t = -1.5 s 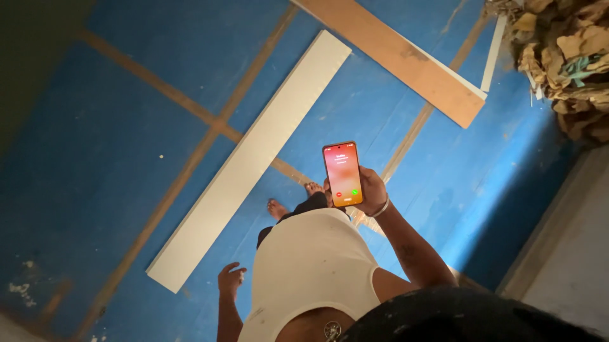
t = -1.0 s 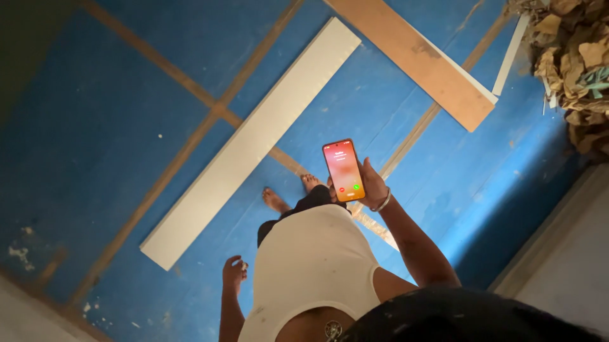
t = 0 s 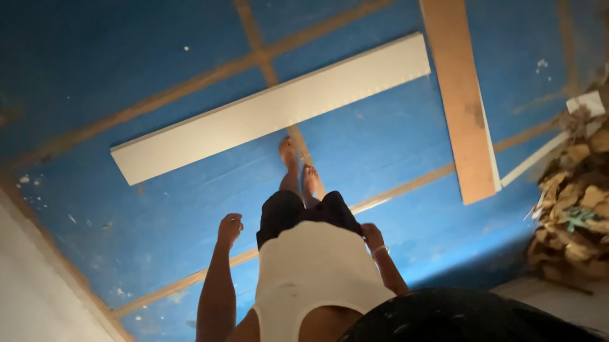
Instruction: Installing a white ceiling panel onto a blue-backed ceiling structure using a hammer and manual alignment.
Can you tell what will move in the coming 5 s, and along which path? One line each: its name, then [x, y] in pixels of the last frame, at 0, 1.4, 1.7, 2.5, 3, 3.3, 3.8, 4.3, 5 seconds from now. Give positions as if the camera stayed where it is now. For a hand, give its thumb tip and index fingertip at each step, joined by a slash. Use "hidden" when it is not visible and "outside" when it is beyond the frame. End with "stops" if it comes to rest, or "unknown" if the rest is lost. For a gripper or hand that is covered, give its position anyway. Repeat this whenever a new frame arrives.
left hand: [240, 217]/[243, 217] [297, 133]/[301, 131] [296, 133]/[300, 129] [300, 133]/[303, 130] [299, 132]/[303, 135] [294, 135]/[298, 140] [294, 138]/[298, 141] [294, 136]/[297, 140] [293, 134]/[296, 134]
right hand: [361, 227]/[359, 227] [303, 114]/[303, 113] [305, 113]/[304, 113] [306, 112]/[308, 111] [303, 135]/[304, 133] [295, 118]/[296, 117] [296, 118]/[297, 118] [297, 117]/[297, 117] [296, 135]/[298, 134]

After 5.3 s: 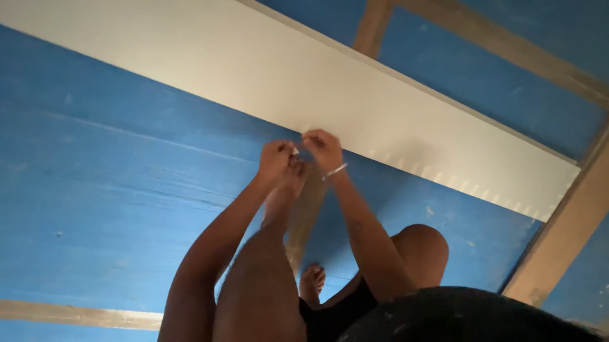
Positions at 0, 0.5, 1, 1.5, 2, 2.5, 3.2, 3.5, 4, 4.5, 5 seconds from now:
small wad of masking tape: [295, 151] [290, 168] [294, 163] [292, 157] [322, 172] [332, 197] [339, 197] [344, 199] [341, 187] [347, 193] [346, 198]
left hand: [294, 146]/[298, 154] [288, 162]/[294, 162] [289, 161]/[296, 160] [288, 155]/[295, 159] [318, 169]/[318, 172] [339, 186]/[326, 201] [343, 190]/[334, 201] [347, 193]/[337, 203] [341, 185]/[343, 174] [351, 187]/[350, 191] [349, 192]/[344, 201]
right hand: [304, 140]/[304, 138] [309, 125]/[310, 125] [311, 127]/[312, 126] [303, 142]/[307, 140] [351, 163]/[353, 161] [370, 153]/[371, 154] [371, 154]/[371, 154] [372, 152]/[371, 153] [361, 175]/[362, 174] [388, 163]/[388, 163] [384, 159]/[383, 159]

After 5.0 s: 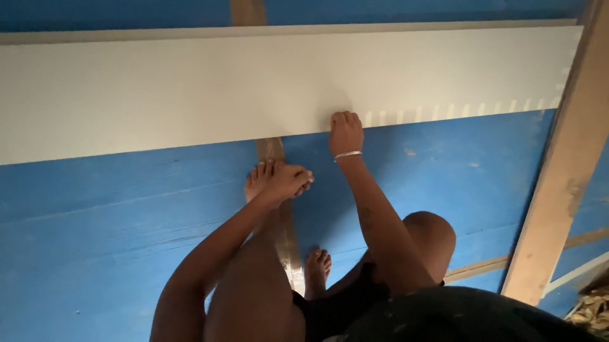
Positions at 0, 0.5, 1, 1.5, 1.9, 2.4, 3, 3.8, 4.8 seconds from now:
small wad of masking tape: [310, 179] [312, 176] [313, 175] [316, 166] [320, 179] [322, 179] [323, 171] [323, 176] [328, 170]
left hand: [310, 172]/[311, 182] [312, 171]/[313, 179] [311, 168]/[314, 176] [316, 161]/[317, 170] [320, 177]/[322, 182] [322, 176]/[324, 180] [325, 168]/[327, 160] [326, 170]/[321, 184] [330, 173]/[333, 169]
right hand: [335, 120]/[334, 121] [337, 121]/[336, 122] [332, 132]/[336, 129] [338, 149]/[338, 147] [354, 119]/[354, 119] [356, 118]/[355, 119] [344, 162]/[345, 159] [371, 114]/[370, 115] [354, 158]/[358, 156]

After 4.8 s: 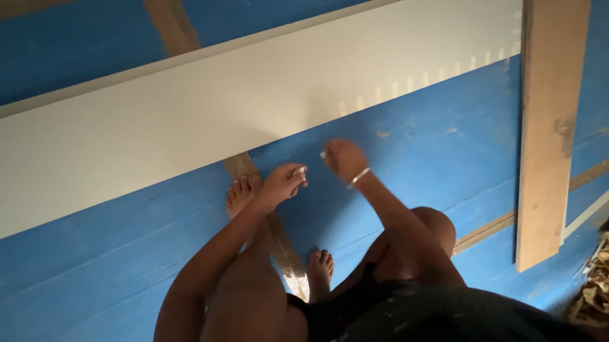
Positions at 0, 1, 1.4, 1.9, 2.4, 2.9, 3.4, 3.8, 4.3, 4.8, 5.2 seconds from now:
small wad of masking tape: [301, 172] [300, 178] [300, 185] [301, 182] [301, 175] [300, 183] [297, 186] [302, 188] [330, 158] hidden hidden
left hand: [303, 175]/[307, 169] [301, 176]/[298, 187] [301, 182]/[301, 190] [302, 179]/[302, 168] [303, 172]/[302, 180] [300, 179]/[302, 187] [298, 181]/[299, 190] [303, 183]/[304, 188] [326, 158]/[326, 158] [341, 43]/[337, 47] [343, 38]/[342, 37]
right hand: [325, 153]/[329, 150] [345, 105]/[343, 107] [346, 104]/[345, 106] [338, 135]/[342, 132] [343, 123]/[343, 126] [361, 98]/[359, 101] [362, 97]/[362, 98] [355, 121]/[358, 118] [338, 159]/[330, 155] [375, 96]/[373, 93] [377, 97]/[373, 91]

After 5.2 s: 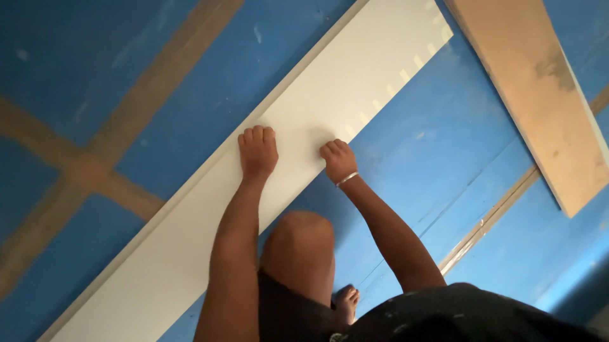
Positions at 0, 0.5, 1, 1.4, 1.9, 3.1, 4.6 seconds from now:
right hand: [330, 156]/[323, 153] [325, 157]/[324, 154] [350, 166]/[356, 166] [339, 143]/[339, 140] [340, 145]/[340, 144] [364, 162]/[366, 164] [353, 131]/[354, 130]

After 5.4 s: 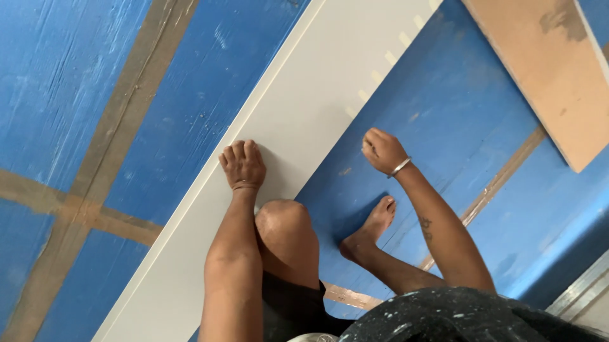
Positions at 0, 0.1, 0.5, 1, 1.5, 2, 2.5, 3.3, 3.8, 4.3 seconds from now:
right hand: [363, 144]/[368, 145] [363, 131]/[371, 136] [347, 109]/[348, 105] [348, 109]/[348, 109] [348, 110]/[349, 108] [348, 110]/[350, 109] [369, 126]/[371, 128] [361, 94]/[363, 94] [364, 95]/[366, 93] [369, 97]/[370, 95]

